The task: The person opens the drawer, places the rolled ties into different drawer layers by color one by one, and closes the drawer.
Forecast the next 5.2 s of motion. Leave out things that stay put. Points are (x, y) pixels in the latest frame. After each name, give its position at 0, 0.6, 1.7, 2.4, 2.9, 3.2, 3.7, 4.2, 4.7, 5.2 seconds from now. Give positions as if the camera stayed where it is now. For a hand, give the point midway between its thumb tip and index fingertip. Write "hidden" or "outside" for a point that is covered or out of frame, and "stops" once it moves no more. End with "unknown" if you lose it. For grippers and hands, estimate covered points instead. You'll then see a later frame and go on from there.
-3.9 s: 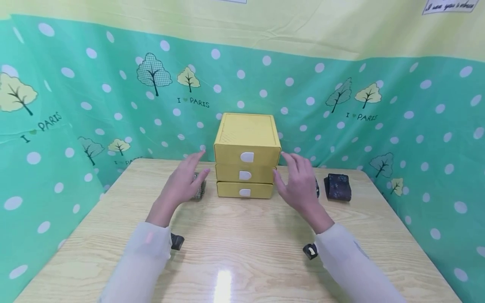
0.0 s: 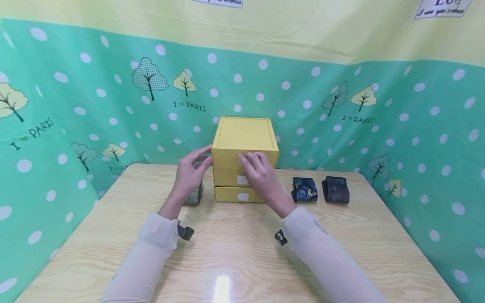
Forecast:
yellow top drawer with white handle: (244, 159) (244, 160) (244, 161) (244, 163) (244, 165) (244, 166) (244, 167) (244, 168) stops
right hand: (239, 159) (240, 160) (240, 163) (240, 168) (241, 172) (241, 173) (240, 176) (240, 179) (240, 182) (238, 185)

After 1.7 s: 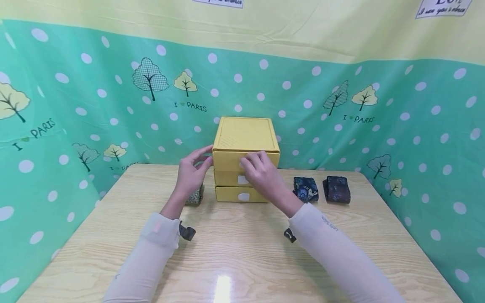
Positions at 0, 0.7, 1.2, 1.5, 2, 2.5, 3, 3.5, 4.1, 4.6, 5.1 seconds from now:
yellow top drawer with white handle: (245, 161) (245, 163) (245, 165) (245, 166) (245, 167) (245, 168) (245, 170) (245, 172) (246, 174) (246, 176) (246, 178)
right hand: (241, 163) (241, 168) (242, 172) (242, 173) (241, 176) (241, 179) (241, 182) (239, 185) (239, 187) (241, 190) (241, 193)

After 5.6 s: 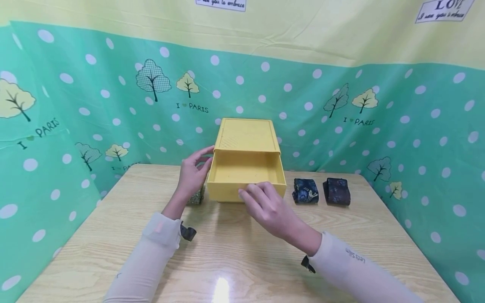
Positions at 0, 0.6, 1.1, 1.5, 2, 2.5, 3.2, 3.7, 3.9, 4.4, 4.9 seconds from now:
right hand: (241, 196) (241, 199) (240, 202) (240, 204) (242, 206) (273, 190) (304, 174) (301, 183) (299, 188) stops

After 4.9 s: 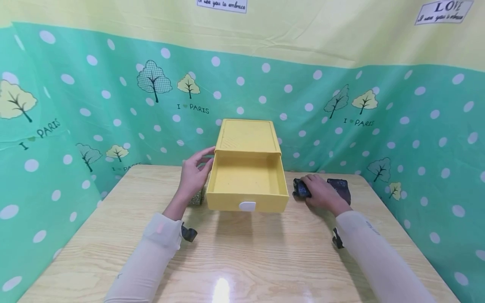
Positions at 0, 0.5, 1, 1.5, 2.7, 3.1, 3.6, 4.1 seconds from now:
rolled blue floral tie: (302, 189) (302, 187) (302, 181) (305, 173) (305, 156) (298, 152) (278, 156) (257, 162)
right hand: (303, 190) (301, 189) (301, 184) (304, 175) (304, 157) (296, 155) (276, 159) (255, 165)

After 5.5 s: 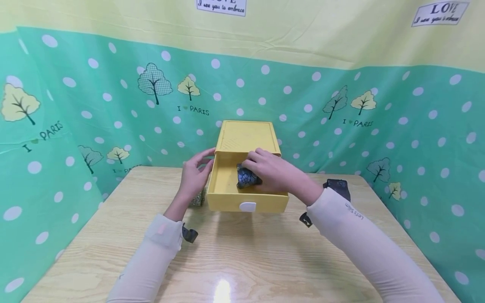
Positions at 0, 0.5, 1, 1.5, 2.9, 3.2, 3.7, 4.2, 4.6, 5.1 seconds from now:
right hand: (242, 181) (248, 184) (252, 183) (249, 177) (234, 213) (236, 213) (239, 208) (241, 204) (241, 202) (242, 199)

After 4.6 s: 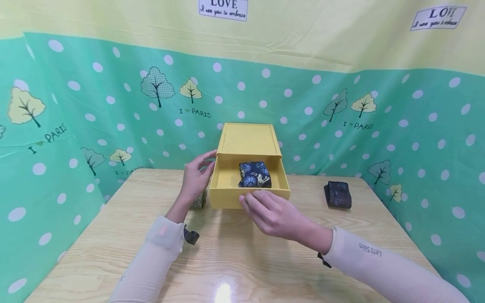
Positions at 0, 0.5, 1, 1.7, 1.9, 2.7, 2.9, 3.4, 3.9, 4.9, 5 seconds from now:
yellow top drawer with white handle: (249, 189) (250, 187) (250, 184) (249, 180) (249, 179) (249, 176) (249, 174) (249, 172) (249, 170) stops
right hand: (242, 203) (243, 200) (243, 196) (242, 192) (242, 191) (242, 187) (242, 184) (243, 179) (242, 178) (242, 170) (242, 169)

